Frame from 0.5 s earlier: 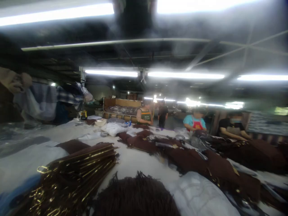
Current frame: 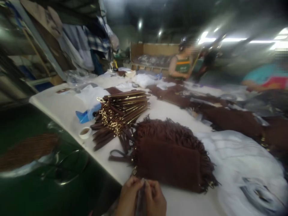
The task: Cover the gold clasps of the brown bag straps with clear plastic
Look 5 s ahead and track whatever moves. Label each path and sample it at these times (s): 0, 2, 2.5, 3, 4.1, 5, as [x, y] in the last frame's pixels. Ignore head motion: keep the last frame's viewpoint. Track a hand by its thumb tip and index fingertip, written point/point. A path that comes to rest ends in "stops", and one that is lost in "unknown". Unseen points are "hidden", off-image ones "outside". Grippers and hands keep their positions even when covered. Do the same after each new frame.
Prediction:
short brown strap in clear plastic: [141, 193] hidden hidden [138, 195] [137, 200] [140, 198]
piece of clear tape: hidden outside outside [169, 210] [139, 179] hidden
right hand: [147, 183]/[143, 187] outside outside [174, 209]/[171, 211] [149, 184]/[142, 183] [145, 187]/[143, 192]

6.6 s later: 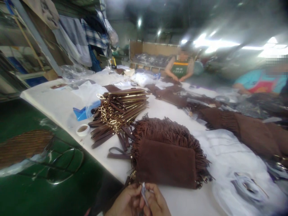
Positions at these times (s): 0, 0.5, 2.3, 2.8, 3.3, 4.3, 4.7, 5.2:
short brown strap in clear plastic: [144, 193] [146, 194] [140, 174] stops
clear plastic sleeve: hidden hidden outside outside outside outside outside [125, 213]
right hand: [147, 189]/[142, 190] [151, 196]/[144, 187] [173, 173]/[173, 178] outside outside [149, 215]/outside [147, 212]/[147, 209] [129, 208]/outside

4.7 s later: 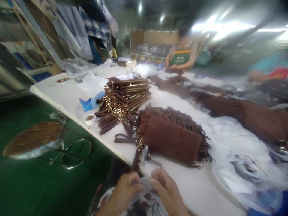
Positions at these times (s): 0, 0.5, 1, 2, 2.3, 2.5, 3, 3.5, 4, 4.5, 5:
brown wrist strap with gold clasp: [135, 163] [135, 163] [135, 163] [135, 163] [135, 163] [130, 158] [127, 157] [121, 163] [121, 163] [123, 164] [123, 165]
clear plastic sleeve: [146, 184] [133, 181] [121, 173] [135, 181] [131, 178] [128, 175] [118, 166] [98, 181] [103, 181] [105, 180] [108, 180]
left hand: [146, 187]/[141, 188] [135, 179]/[133, 189] [122, 171]/[122, 177] [135, 178]/[132, 184] [129, 177]/[128, 183] [124, 163]/[127, 163] [121, 164]/[118, 169] [100, 180]/[102, 183] [104, 182]/[105, 184] [106, 179]/[105, 186] [107, 181]/[106, 187]
right hand: [151, 181]/[152, 180] [136, 179]/[139, 187] [142, 168]/[139, 172] [145, 164]/[144, 164] [144, 150]/[147, 153] [145, 150]/[147, 155] [140, 157]/[142, 158] [118, 161]/[120, 167] [118, 160]/[120, 167] [120, 161]/[122, 168] [119, 161]/[123, 169]

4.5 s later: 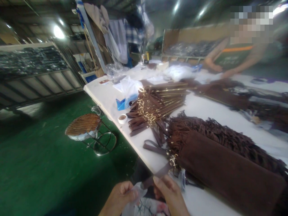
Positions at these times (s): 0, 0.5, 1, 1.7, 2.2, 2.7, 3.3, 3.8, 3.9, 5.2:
brown wrist strap with gold clasp: [154, 178] [154, 180] [155, 180] [157, 177] [162, 181] [168, 180] [174, 177] [169, 171] [169, 172] [173, 172]
clear plastic sleeve: [137, 192] [141, 194] [142, 191] [144, 188] [158, 185] [164, 180] [173, 170] [167, 171] [166, 171] [170, 171]
right hand: [156, 177]/[156, 186] [155, 178]/[157, 188] [155, 178]/[157, 187] [170, 167]/[166, 169] [169, 172]/[166, 174] [174, 179]/[171, 173] [176, 173]/[169, 178] [180, 175]/[175, 164] [178, 174]/[174, 162] [179, 164]/[176, 167]

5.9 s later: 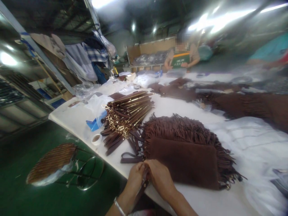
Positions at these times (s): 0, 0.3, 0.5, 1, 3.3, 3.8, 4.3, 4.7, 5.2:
brown wrist strap with gold clasp: [144, 185] [139, 187] [137, 191] [141, 190] hidden hidden [137, 195] [138, 196] [137, 198]
clear plastic sleeve: [145, 181] [139, 184] [136, 190] [143, 182] hidden hidden [139, 188] [139, 192] [137, 196]
piece of clear tape: hidden hidden hidden hidden hidden outside outside [140, 182] [139, 181]
left hand: [148, 163]/[150, 168] [141, 169]/[143, 172] [143, 175]/[140, 178] [143, 176]/[142, 180] unknown
right hand: [151, 171]/[144, 165] [150, 168]/[145, 165] [151, 169]/[145, 166] [146, 184]/[146, 186] unknown

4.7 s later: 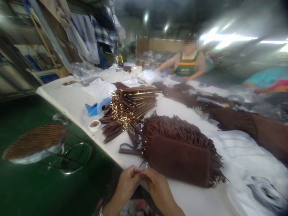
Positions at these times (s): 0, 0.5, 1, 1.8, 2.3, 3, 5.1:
brown wrist strap with gold clasp: [138, 185] [136, 187] [136, 186] [136, 184] [136, 183] [137, 183] [142, 192]
clear plastic sleeve: [139, 181] [137, 185] [136, 185] [138, 180] [138, 179] [139, 179] [142, 189]
left hand: [142, 176]/[141, 175] [143, 178]/[142, 175] [143, 174]/[141, 176] [141, 170]/[141, 175] [141, 171]/[141, 174] [142, 173]/[141, 176] [147, 183]/[146, 184]
right hand: [147, 178]/[141, 180] [149, 179]/[138, 175] [148, 180]/[140, 175] [147, 178]/[142, 166] [147, 178]/[145, 166] [145, 183]/[143, 180] [149, 178]/[146, 185]

